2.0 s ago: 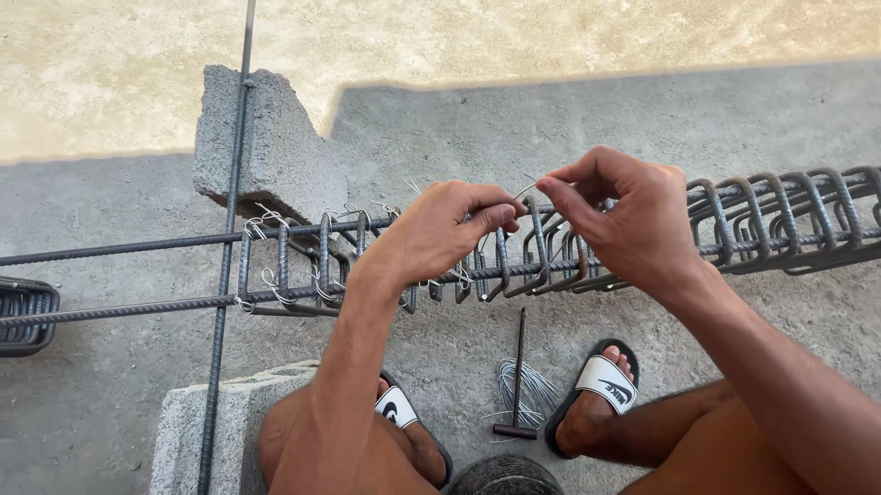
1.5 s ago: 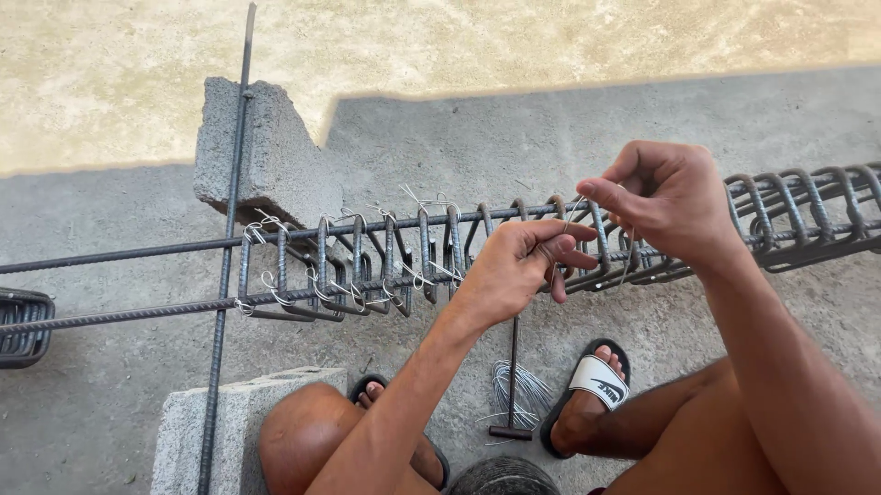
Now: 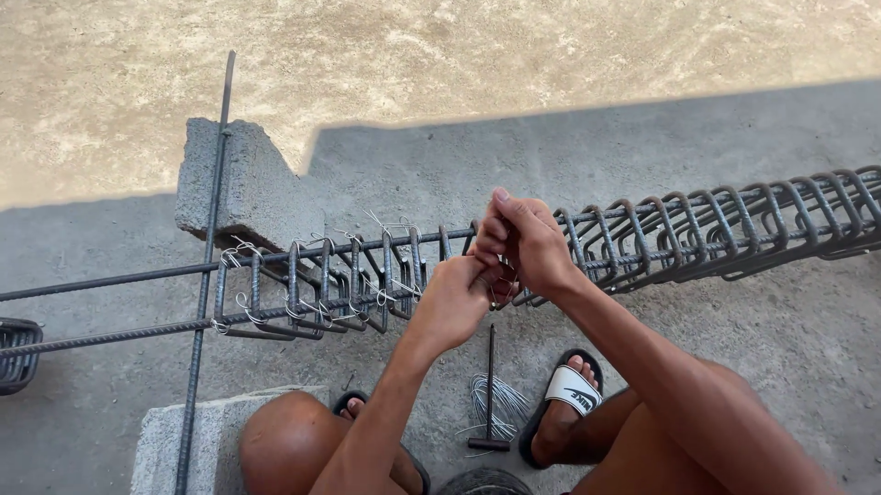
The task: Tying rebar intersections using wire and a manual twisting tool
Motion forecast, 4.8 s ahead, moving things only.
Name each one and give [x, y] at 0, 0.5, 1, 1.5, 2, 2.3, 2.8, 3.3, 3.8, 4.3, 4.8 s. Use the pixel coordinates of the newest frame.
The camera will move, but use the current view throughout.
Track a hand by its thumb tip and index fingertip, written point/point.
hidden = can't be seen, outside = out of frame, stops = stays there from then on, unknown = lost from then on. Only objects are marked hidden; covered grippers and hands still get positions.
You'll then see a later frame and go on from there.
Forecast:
short piece of silver tie wire: [491, 279] [479, 232] [476, 231] [516, 219] [518, 222] [514, 222] [518, 227] [517, 227] [515, 228] [512, 221] [482, 252]
left hand: [495, 273]/[503, 301] [470, 263]/[493, 280] [463, 256]/[473, 287] [513, 289]/[515, 297] [513, 291]/[515, 322] [514, 290]/[518, 315] [510, 288]/[526, 310] [511, 284]/[531, 306] [514, 291]/[533, 320] [520, 305]/[528, 314] [497, 296]/[502, 319]
right hand: [501, 186]/[508, 232] [488, 194]/[471, 223] [492, 194]/[500, 230] [485, 213]/[544, 228] [476, 231]/[544, 233] [475, 223]/[533, 241] [476, 220]/[524, 249] [477, 217]/[527, 252] [471, 222]/[527, 254] [478, 206]/[510, 234] [486, 213]/[468, 222]

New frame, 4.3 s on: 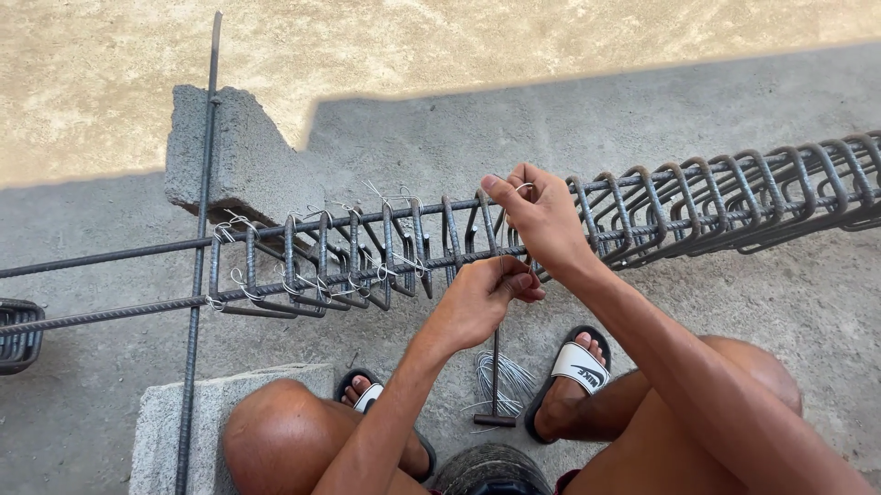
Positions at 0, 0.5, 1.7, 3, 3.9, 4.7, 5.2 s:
short piece of silver tie wire: [522, 193] [491, 225] [507, 259] [526, 253] [530, 259] [527, 262] [499, 194]
left hand: [528, 279]/[537, 288] [505, 270]/[511, 293] [515, 284]/[516, 303] [532, 275]/[535, 302] [533, 261]/[536, 295] [538, 283]/[547, 300] [509, 250]/[515, 279]
right hand: [487, 177]/[519, 205] [494, 185]/[476, 194] [517, 186]/[536, 216] [559, 145]/[576, 195] [531, 158]/[570, 196] [497, 187]/[528, 203] [516, 164]/[477, 194]

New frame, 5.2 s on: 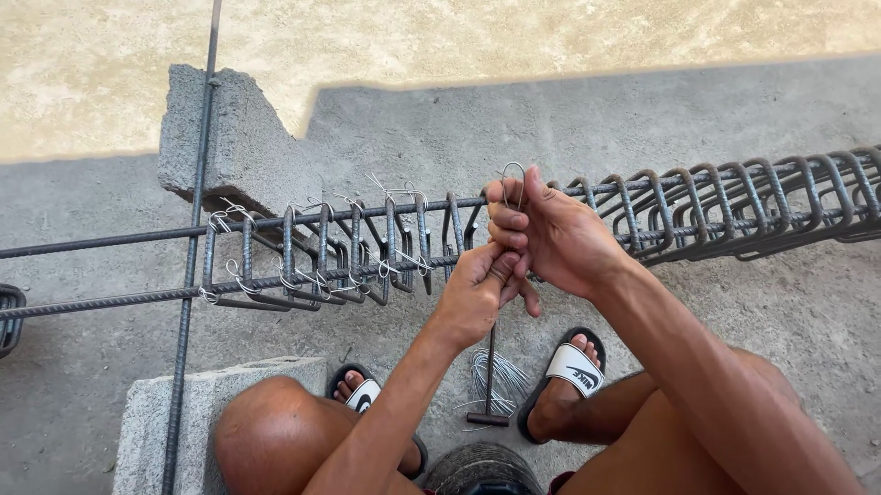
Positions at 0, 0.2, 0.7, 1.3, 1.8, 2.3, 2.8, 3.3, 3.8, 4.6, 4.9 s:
short piece of silver tie wire: [513, 193] [522, 182] [530, 184] [537, 193] [528, 219] [527, 214] [548, 198] [538, 207] [522, 205] [546, 203] [546, 207]
left hand: [519, 250]/[525, 280] [523, 256]/[529, 286] [524, 254]/[531, 285] [528, 237]/[550, 274] [530, 244]/[538, 281] [521, 239]/[533, 266] [540, 256]/[554, 264] [541, 258]/[549, 265] [514, 235]/[529, 276] [536, 273]/[546, 279] [544, 267]/[543, 276]
right hand: [532, 163]/[490, 191] [544, 171]/[522, 206] [549, 173]/[534, 209] [548, 171]/[526, 189] [535, 172]/[521, 194] [542, 171]/[523, 197] [562, 149]/[540, 176] [555, 156]/[524, 172] [508, 197]/[495, 199] [547, 169]/[537, 165] [546, 173]/[537, 165]

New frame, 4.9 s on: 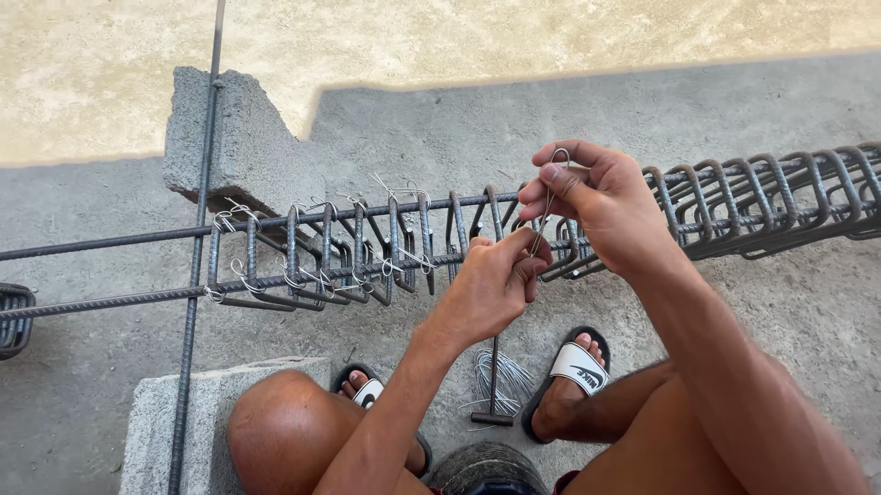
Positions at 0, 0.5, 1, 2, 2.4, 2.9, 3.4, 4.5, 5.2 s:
short piece of silver tie wire: [548, 199] [533, 189] [478, 171] [488, 162] [466, 166] [473, 212] [490, 217] [489, 232] [497, 233]
left hand: [547, 260]/[546, 269] [528, 248]/[532, 253] [477, 227]/[496, 210] [481, 201]/[508, 217] [459, 159]/[493, 165] [440, 162]/[486, 185] [480, 192]/[501, 219] [475, 209]/[501, 242] [484, 195]/[510, 242]
right hand: [547, 166]/[539, 158] [523, 192]/[528, 163] [532, 307]/[531, 328] [512, 281]/[480, 264] [487, 228]/[464, 233] [504, 269]/[486, 295] [513, 232]/[486, 254] [509, 246]/[504, 275] [506, 246]/[497, 273]

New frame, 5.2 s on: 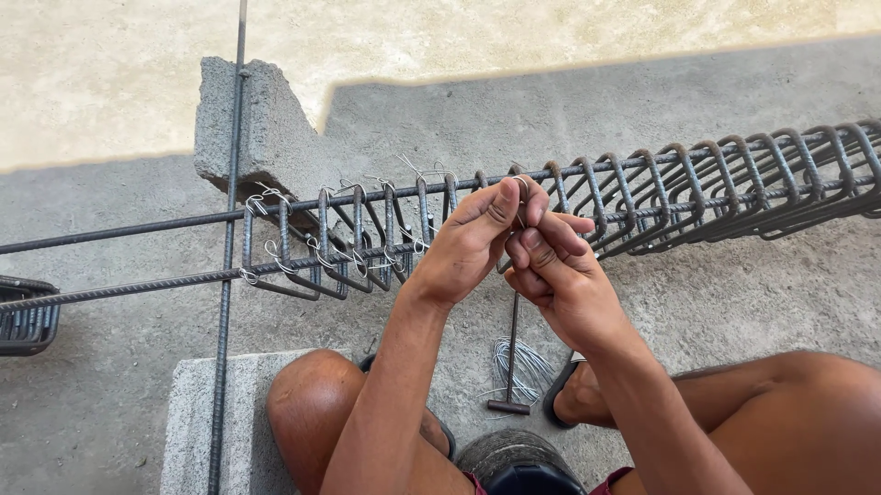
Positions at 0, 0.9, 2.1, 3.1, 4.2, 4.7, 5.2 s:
short piece of silver tie wire: [522, 213] [542, 203] [512, 186] [508, 194] [496, 182] [492, 177] [489, 179]
left hand: [512, 175]/[535, 221] [475, 144]/[468, 161] [470, 174]/[467, 185] [481, 163]/[474, 169] [479, 170]/[480, 164] [473, 159]/[474, 164] [481, 162]/[478, 165]
right hand: [528, 227]/[521, 253] [588, 221]/[582, 219] [532, 195]/[533, 196] [522, 197]/[527, 205] [517, 189]/[514, 196] [516, 183]/[521, 178] [501, 177]/[509, 175]

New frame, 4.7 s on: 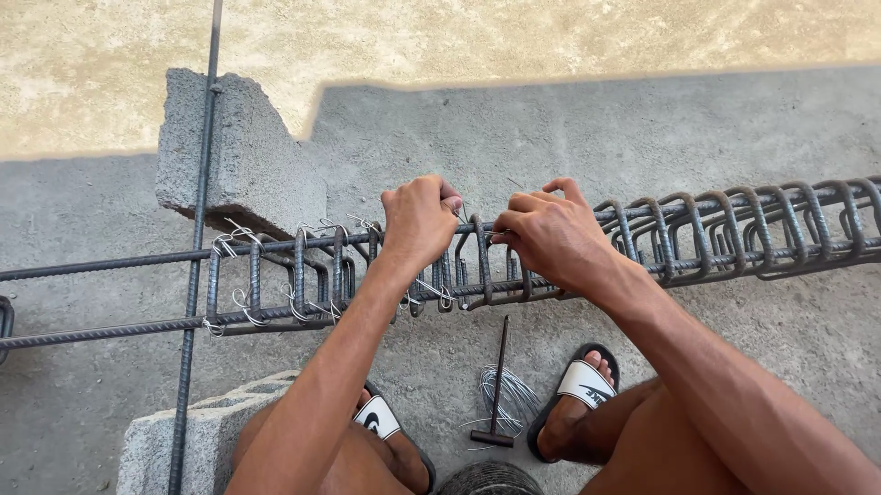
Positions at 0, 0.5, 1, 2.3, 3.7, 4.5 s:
left hand: [458, 203]/[459, 207] [466, 207]/[463, 211] [502, 253]/[472, 203] [473, 216]/[473, 221] [486, 231]/[466, 170] [488, 228]/[470, 178]
right hand: [501, 239]/[507, 234] [486, 230]/[494, 228] [492, 231]/[496, 232] [487, 228]/[492, 229] [481, 198]/[493, 224] [505, 243]/[492, 221]

